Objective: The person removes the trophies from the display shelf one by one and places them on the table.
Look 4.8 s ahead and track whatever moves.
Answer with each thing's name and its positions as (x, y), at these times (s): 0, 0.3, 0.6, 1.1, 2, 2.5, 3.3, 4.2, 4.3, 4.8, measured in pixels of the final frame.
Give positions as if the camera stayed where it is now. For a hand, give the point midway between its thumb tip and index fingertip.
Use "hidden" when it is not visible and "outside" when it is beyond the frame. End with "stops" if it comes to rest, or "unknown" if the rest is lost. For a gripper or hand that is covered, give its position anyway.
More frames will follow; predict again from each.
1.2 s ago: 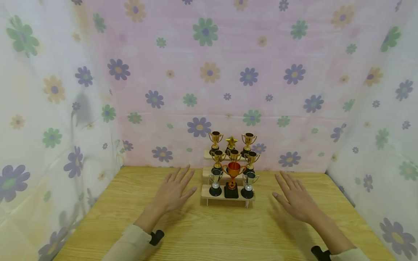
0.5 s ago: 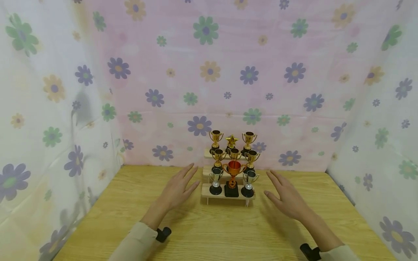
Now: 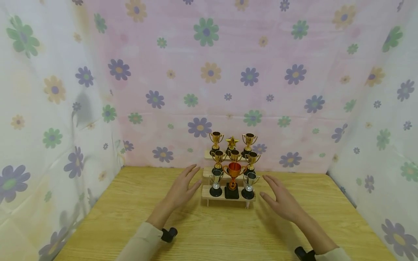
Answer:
small silver trophy cup: (250, 185) (250, 185) (250, 185) (250, 185) (250, 185) (250, 184) (249, 184) (255, 184) (257, 183) (260, 183)
left hand: (197, 173) (199, 172) (201, 171) (204, 170) stops
right hand: (257, 183) (254, 185) (252, 186) (247, 188) (243, 190) (243, 190) (243, 190) (249, 189) (250, 188) (254, 188)

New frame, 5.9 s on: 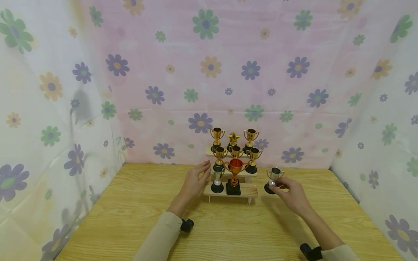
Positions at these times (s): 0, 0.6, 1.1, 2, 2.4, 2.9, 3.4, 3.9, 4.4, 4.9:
small silver trophy cup: (272, 181) (279, 181) (280, 181) (283, 185) stops
right hand: (266, 185) (272, 185) (273, 185) (276, 188) (276, 190) (276, 191) (283, 191) (286, 194) (282, 195) (269, 191)

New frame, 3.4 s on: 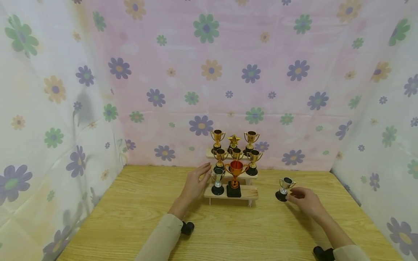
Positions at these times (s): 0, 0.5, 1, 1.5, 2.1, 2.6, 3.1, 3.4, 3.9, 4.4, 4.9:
right hand: (283, 194) (286, 196) (283, 197) (269, 193) (252, 187) (241, 185) (232, 185) (231, 185) (229, 186) (229, 187) (232, 188)

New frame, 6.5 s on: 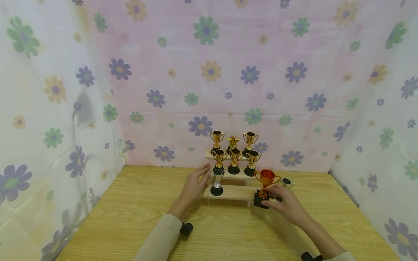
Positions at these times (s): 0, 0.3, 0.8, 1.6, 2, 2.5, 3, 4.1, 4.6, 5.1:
right hand: (257, 197) (262, 196) (264, 194) (260, 194) (259, 194) (258, 193) (259, 193) (266, 194) (255, 192) (240, 191)

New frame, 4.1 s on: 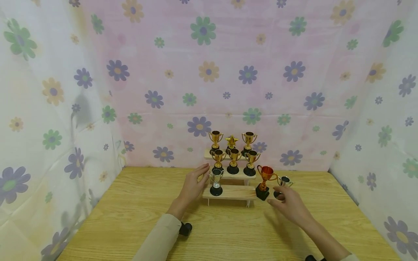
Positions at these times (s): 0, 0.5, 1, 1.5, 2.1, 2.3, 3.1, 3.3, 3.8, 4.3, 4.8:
right hand: (265, 194) (254, 192) (239, 190) (230, 189) (220, 189) (217, 188) (211, 186) (210, 187) (209, 187) (210, 189) (215, 189)

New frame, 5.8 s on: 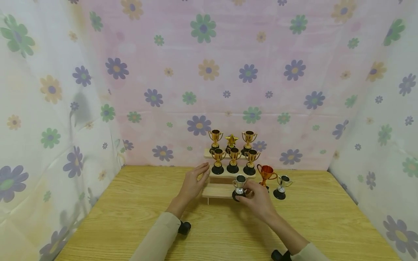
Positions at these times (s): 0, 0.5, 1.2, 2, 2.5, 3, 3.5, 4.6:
small silver trophy cup: (240, 188) (249, 190) (262, 192) (281, 196) (287, 197) (293, 197) (294, 196) (296, 195)
right hand: (233, 195) (243, 197) (255, 198) (274, 203) (280, 203) (286, 204) (287, 203) (287, 208)

